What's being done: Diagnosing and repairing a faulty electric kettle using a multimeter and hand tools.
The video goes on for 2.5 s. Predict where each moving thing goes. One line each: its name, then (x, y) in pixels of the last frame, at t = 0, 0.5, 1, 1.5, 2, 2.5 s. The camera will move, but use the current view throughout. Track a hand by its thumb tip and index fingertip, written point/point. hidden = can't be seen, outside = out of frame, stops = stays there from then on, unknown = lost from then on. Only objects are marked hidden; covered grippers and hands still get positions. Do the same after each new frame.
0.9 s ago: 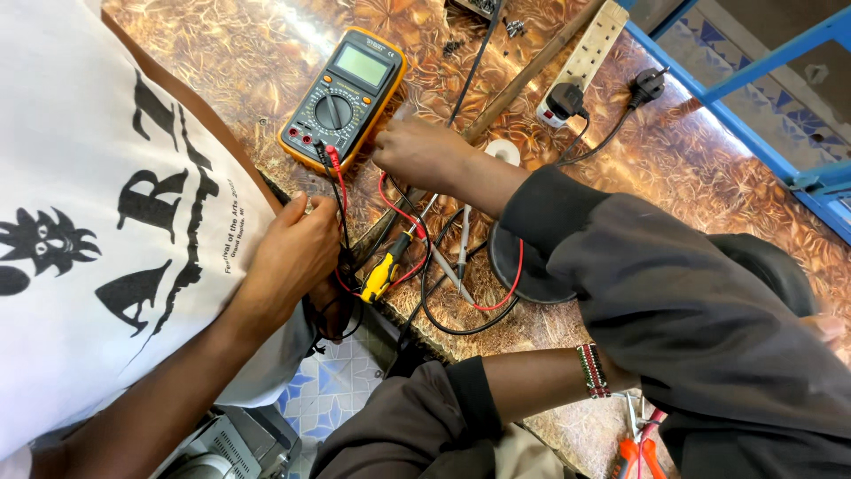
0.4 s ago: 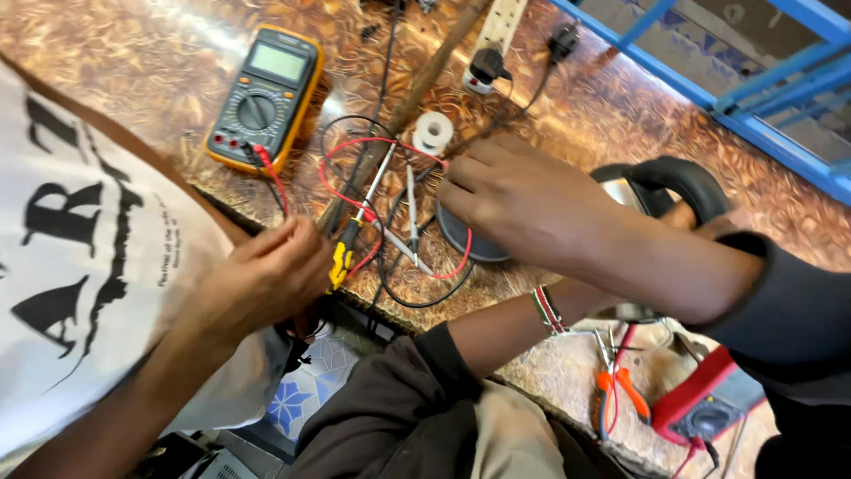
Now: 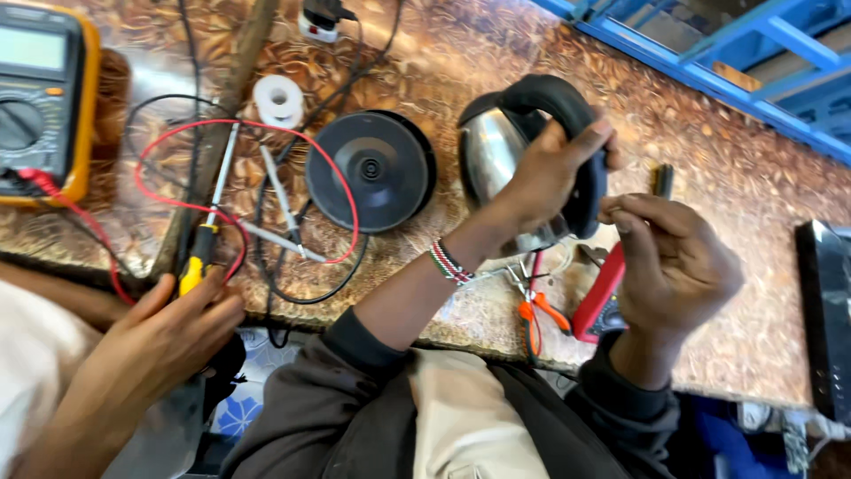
left hand: (265, 253)/(290, 240) (599, 134)/(599, 119) (598, 137)/(601, 121) (592, 140)/(602, 121) (596, 142)/(602, 130) (597, 142)/(603, 129)
right hand: (619, 204)/(626, 199) (614, 224)/(615, 219) (600, 229)/(604, 220) (600, 222)/(604, 220) (605, 226)/(606, 222) (600, 224)/(605, 228)

